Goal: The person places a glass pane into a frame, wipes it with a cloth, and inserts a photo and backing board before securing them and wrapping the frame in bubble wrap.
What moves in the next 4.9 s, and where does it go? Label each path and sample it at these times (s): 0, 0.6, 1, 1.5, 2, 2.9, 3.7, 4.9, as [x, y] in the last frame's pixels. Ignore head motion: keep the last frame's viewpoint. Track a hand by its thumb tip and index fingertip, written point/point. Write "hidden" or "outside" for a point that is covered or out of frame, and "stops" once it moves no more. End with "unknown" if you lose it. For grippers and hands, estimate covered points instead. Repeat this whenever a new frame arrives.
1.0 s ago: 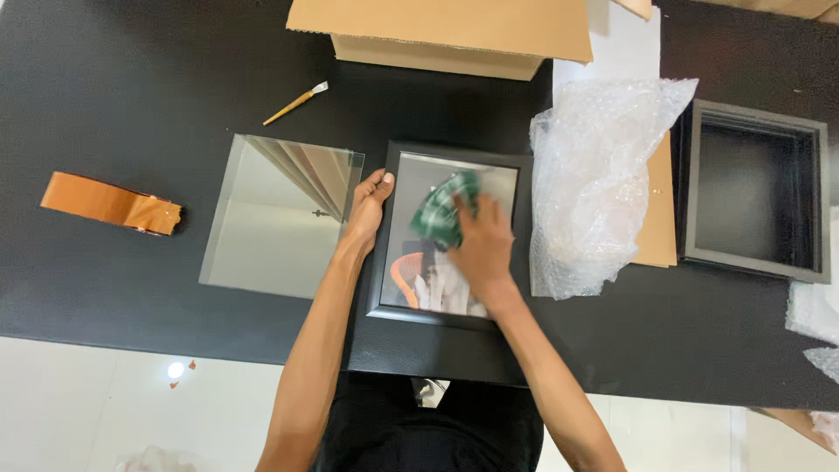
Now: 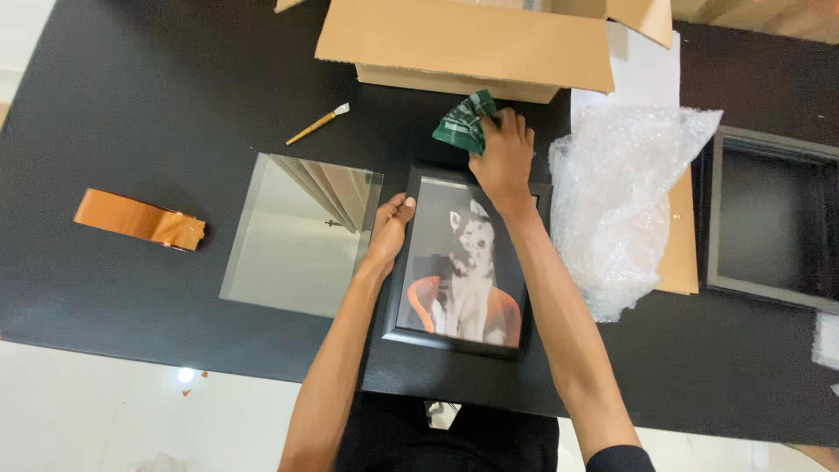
green striped cloth: [469, 125] [466, 126] [483, 146] stops
long bubble wrap sheet: [619, 207] [619, 207] [610, 214] [576, 216] [569, 214] [583, 251] [394, 231] [474, 211]
left hand: [409, 199]/[420, 201] [413, 200]/[416, 200] [408, 198]/[416, 200] [415, 203]/[414, 199] [414, 205]/[405, 199] [508, 238]/[503, 213] [363, 173]/[364, 167] [334, 139]/[326, 127]
right hand: [479, 148]/[483, 124] [460, 166]/[485, 131] [648, 229]/[676, 225] [597, 237]/[634, 215] [605, 237]/[633, 215] [705, 261]/[687, 222] [513, 249]/[555, 226] [724, 226]/[732, 196]

